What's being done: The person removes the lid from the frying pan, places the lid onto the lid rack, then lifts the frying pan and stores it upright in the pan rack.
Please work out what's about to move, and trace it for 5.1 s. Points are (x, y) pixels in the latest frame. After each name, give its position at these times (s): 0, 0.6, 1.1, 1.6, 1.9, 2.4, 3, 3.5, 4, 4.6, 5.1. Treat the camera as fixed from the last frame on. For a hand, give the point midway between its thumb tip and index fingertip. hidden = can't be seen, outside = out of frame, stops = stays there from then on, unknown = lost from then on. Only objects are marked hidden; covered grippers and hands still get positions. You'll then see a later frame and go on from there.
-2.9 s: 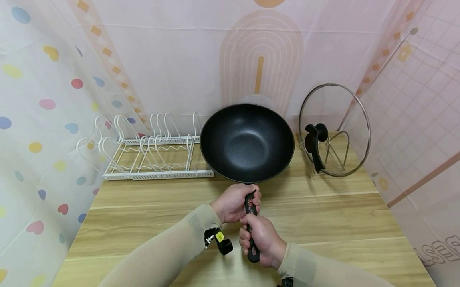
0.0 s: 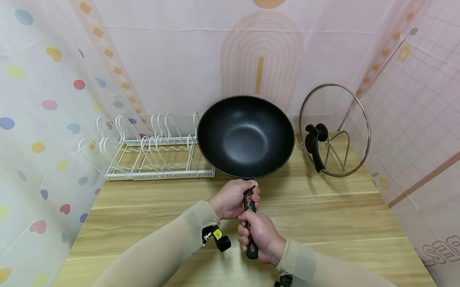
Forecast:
black frying pan: (246, 140) (245, 139) (245, 138) (244, 136) (243, 136) (242, 135) (241, 133) (240, 131) (237, 130) (232, 128) (228, 127)
left hand: (245, 185) (244, 185) (244, 185) (244, 184) (243, 184) (243, 184) (242, 182) (241, 181) (239, 180) (236, 180) (233, 179)

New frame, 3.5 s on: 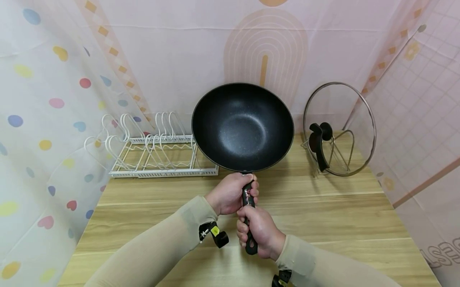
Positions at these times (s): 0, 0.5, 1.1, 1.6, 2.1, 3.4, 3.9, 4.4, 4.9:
black frying pan: (243, 130) (240, 129) (235, 127) (231, 125) (227, 125) (215, 122) (208, 120) (202, 119) (197, 119)
left hand: (244, 180) (242, 179) (239, 179) (236, 178) (232, 177) (224, 175) (218, 174) (213, 175) (209, 174)
right hand: (229, 216) (228, 215) (225, 214) (223, 214) (219, 213) (212, 213) (208, 214) (204, 214) (198, 215)

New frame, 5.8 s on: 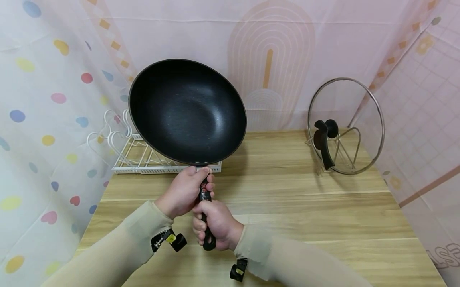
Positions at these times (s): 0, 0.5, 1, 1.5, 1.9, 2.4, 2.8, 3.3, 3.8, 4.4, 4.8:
black frying pan: (188, 115) (182, 113) (176, 110) (170, 107) (165, 104) (160, 102) (158, 101) (154, 99) (154, 97) (152, 93) (152, 91)
left hand: (201, 173) (197, 174) (193, 173) (189, 171) (187, 170) (185, 170) (183, 169) (180, 169) (179, 170) (174, 169) (173, 169)
right hand: (190, 214) (184, 215) (181, 214) (179, 213) (178, 211) (177, 209) (175, 209) (173, 209) (167, 210) (160, 207) (159, 206)

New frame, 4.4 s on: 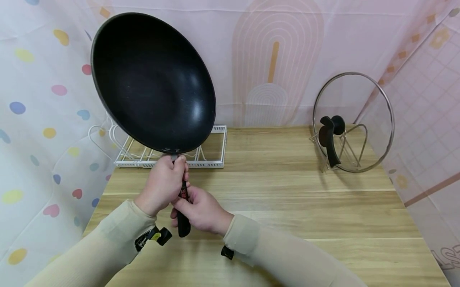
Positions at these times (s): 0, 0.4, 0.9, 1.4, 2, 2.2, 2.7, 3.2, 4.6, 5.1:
black frying pan: (154, 87) (154, 85) (151, 83) (148, 81) (151, 80) (150, 79) (149, 80) (152, 87) (163, 99) (167, 101)
left hand: (176, 165) (175, 165) (172, 164) (170, 165) (169, 161) (168, 161) (165, 160) (164, 164) (172, 167) (174, 169)
right hand: (162, 203) (161, 202) (159, 202) (156, 202) (156, 202) (155, 202) (153, 201) (153, 203) (159, 210) (161, 209)

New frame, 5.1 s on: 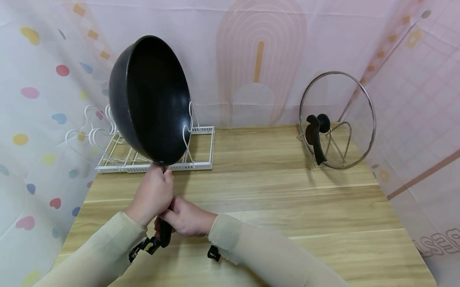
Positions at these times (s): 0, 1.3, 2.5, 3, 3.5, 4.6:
black frying pan: (151, 102) (157, 110) (162, 115) (163, 117) (165, 120) (167, 123)
left hand: (160, 172) (164, 175) (166, 178) (167, 179) (168, 181) (170, 184)
right hand: (147, 215) (150, 218) (154, 220) stops

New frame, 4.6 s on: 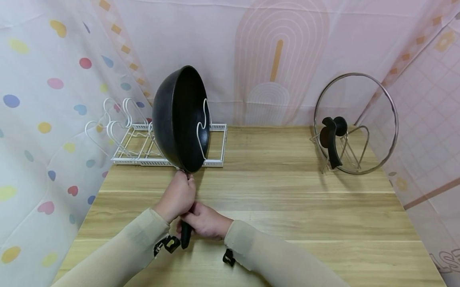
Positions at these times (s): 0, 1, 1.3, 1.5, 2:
right hand: (168, 216) (174, 216) (177, 213) (178, 212) (181, 213)

